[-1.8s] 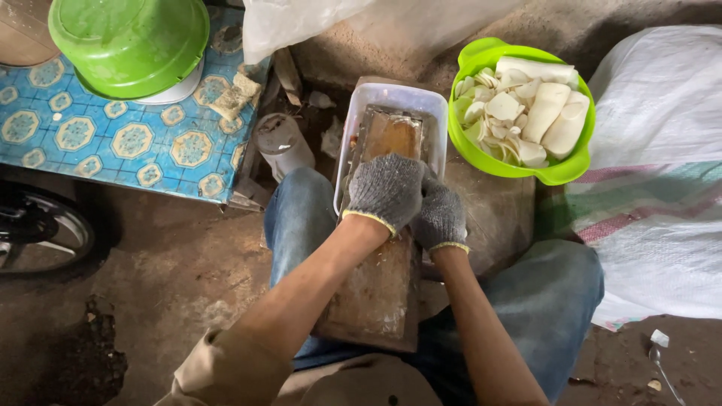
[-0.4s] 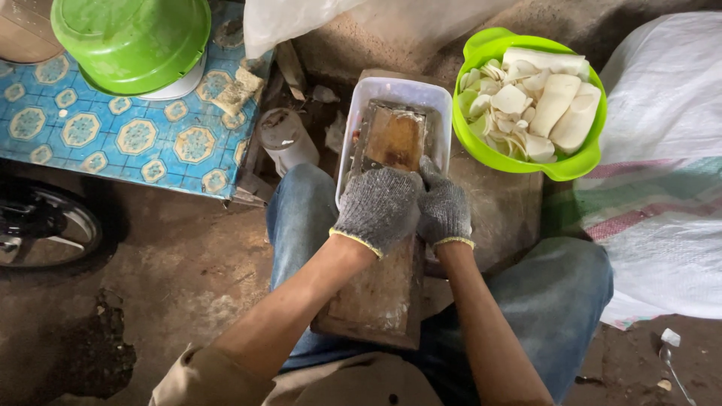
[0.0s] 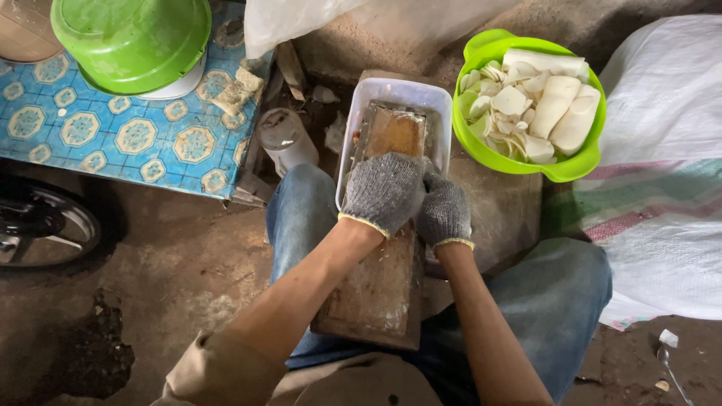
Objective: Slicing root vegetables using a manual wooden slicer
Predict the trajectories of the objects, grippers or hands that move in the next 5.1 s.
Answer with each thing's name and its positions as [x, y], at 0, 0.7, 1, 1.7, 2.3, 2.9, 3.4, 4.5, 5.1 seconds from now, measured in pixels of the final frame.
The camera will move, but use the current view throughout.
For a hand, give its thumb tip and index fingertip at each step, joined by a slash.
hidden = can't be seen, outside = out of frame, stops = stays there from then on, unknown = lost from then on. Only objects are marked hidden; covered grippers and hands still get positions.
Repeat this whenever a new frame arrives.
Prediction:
left hand: [416, 178]/[407, 190] [420, 154]/[412, 165] [420, 136]/[416, 147] [415, 115]/[415, 121] [420, 113]/[415, 119] [419, 120]/[414, 123] [417, 127]/[412, 131] [417, 156]/[409, 146] [415, 175]/[408, 174]
right hand: [412, 179]/[413, 178] [412, 180]/[415, 184] [414, 181]/[416, 183] [414, 176]/[420, 168] stops

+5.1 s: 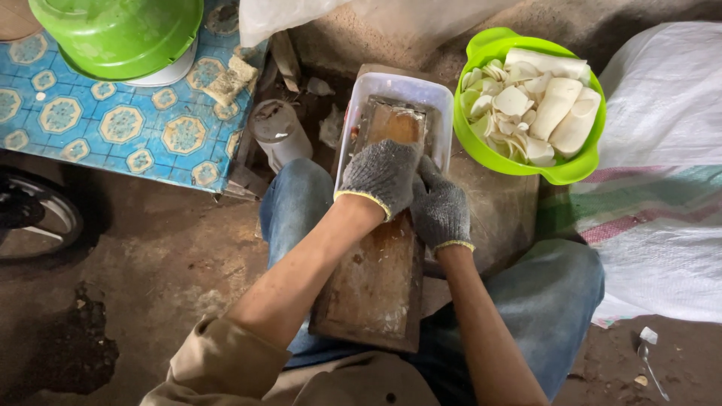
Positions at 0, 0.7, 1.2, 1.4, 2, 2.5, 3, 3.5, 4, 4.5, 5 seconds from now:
left hand: [412, 172]/[405, 171] [398, 191]/[393, 193] [400, 194]/[391, 195] [406, 195]/[395, 195] [410, 177]/[411, 171] [419, 167]/[407, 172] [411, 169]/[404, 169] [414, 167]/[404, 166] [422, 153]/[412, 142] [421, 136]/[418, 130] [418, 118]/[418, 116]

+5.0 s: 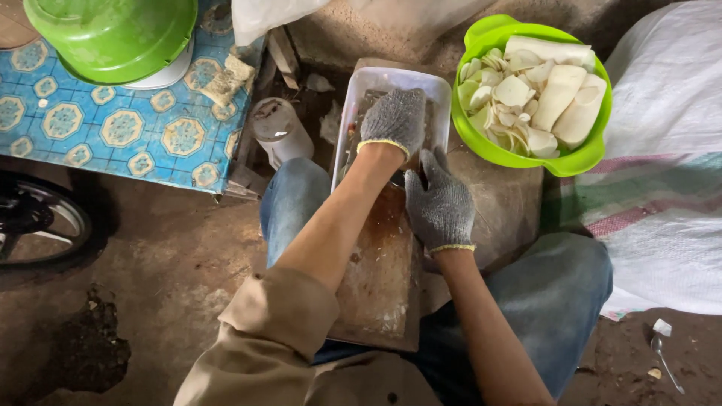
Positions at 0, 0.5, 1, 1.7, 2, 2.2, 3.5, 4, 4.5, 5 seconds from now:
left hand: [414, 114]/[414, 111] [417, 112]/[420, 92] [434, 99]/[426, 101] [417, 104]/[422, 117] [417, 110]/[420, 125] [417, 115]/[421, 130] [413, 149]/[421, 163] [414, 175]/[426, 187] [417, 176]/[427, 190] [417, 160]/[429, 164]
right hand: [406, 177]/[420, 156] [403, 175]/[431, 151] [400, 174]/[426, 153] [400, 176]/[424, 153] [400, 177]/[423, 160] [399, 177]/[419, 166] [408, 175]/[420, 172] [410, 178]/[421, 171] [408, 184]/[403, 167] [408, 177]/[417, 179]

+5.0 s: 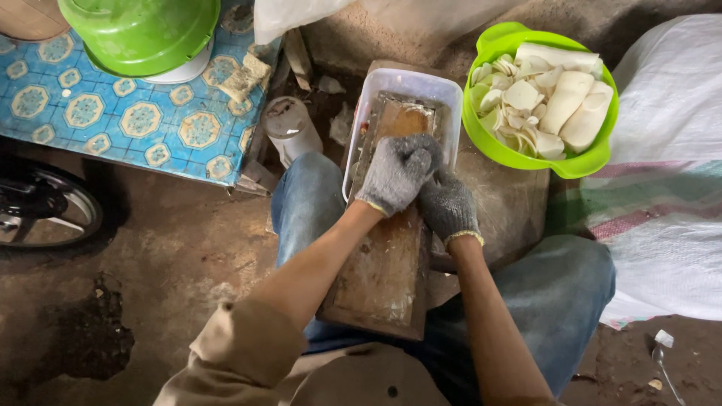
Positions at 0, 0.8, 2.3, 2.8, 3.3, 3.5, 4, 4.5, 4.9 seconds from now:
left hand: [429, 156]/[441, 161] [435, 119]/[441, 122] [433, 90]/[443, 95] [436, 93]/[443, 99] [433, 114]/[440, 124] [438, 124]/[443, 132] [436, 148]/[443, 157] [430, 178]/[441, 183] [430, 176]/[443, 181]
right hand: [419, 174]/[427, 178] [420, 171]/[427, 172] [424, 167]/[436, 157] [424, 169]/[431, 165] [420, 170]/[428, 169] [418, 170]/[426, 170] [422, 174]/[429, 176] [418, 178]/[423, 177] [425, 185]/[428, 185]

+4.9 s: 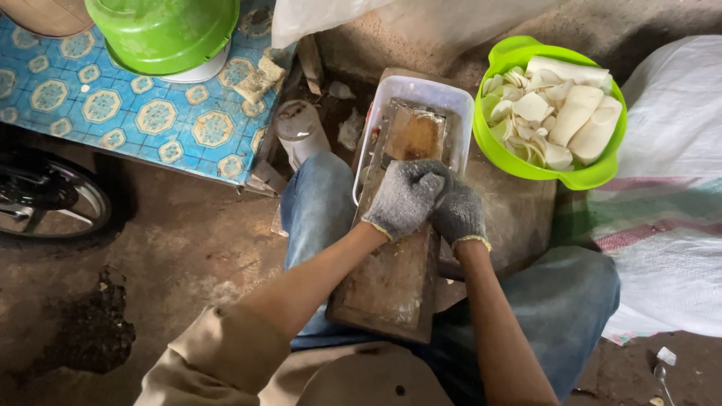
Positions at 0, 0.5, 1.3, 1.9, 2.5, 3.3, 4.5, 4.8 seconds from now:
left hand: [440, 180]/[452, 185] [444, 158]/[454, 163] [444, 121]/[450, 125] [445, 99]/[452, 106] [446, 91]/[452, 98] [445, 93]/[450, 101] [442, 151]/[450, 162] [441, 167]/[450, 176]
right hand: [433, 190]/[436, 190] [428, 181]/[439, 179] [427, 173]/[436, 173] [434, 171]/[440, 169] [432, 172]/[440, 171] [432, 171]/[438, 169] [429, 177]/[436, 179] [429, 181]/[437, 182]

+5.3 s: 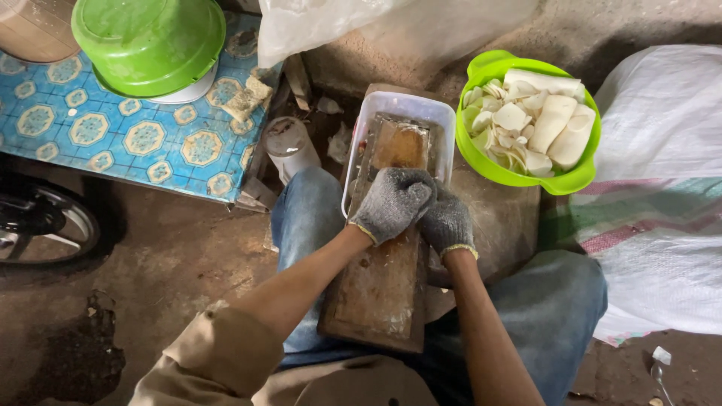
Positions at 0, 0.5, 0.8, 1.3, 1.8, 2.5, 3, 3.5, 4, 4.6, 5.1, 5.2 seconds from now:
wooden slicer board: [386, 238] [386, 237] [386, 237] [387, 235] [386, 233] [389, 229] [390, 222] [392, 219] [390, 223] [388, 233] stops
peeled cassava piece: hidden hidden [413, 164] [416, 145] hidden hidden hidden hidden hidden hidden hidden hidden
left hand: [425, 189]/[434, 197] [430, 176]/[437, 183] [429, 165]/[437, 172] [429, 146]/[435, 152] [429, 132]/[435, 135] [431, 115]/[436, 122] [431, 105]/[432, 113] [432, 96]/[432, 103] [430, 100]/[431, 108] [430, 115]/[436, 122] [433, 140]/[438, 145] [431, 147]/[437, 153]
right hand: [424, 186]/[426, 195] [418, 189]/[425, 197] [416, 184]/[425, 190] [412, 180]/[422, 183] [415, 179]/[427, 182] [419, 181]/[427, 180] [423, 182]/[434, 173] [422, 184]/[432, 173] [423, 184]/[432, 175] [417, 185]/[426, 183] stops

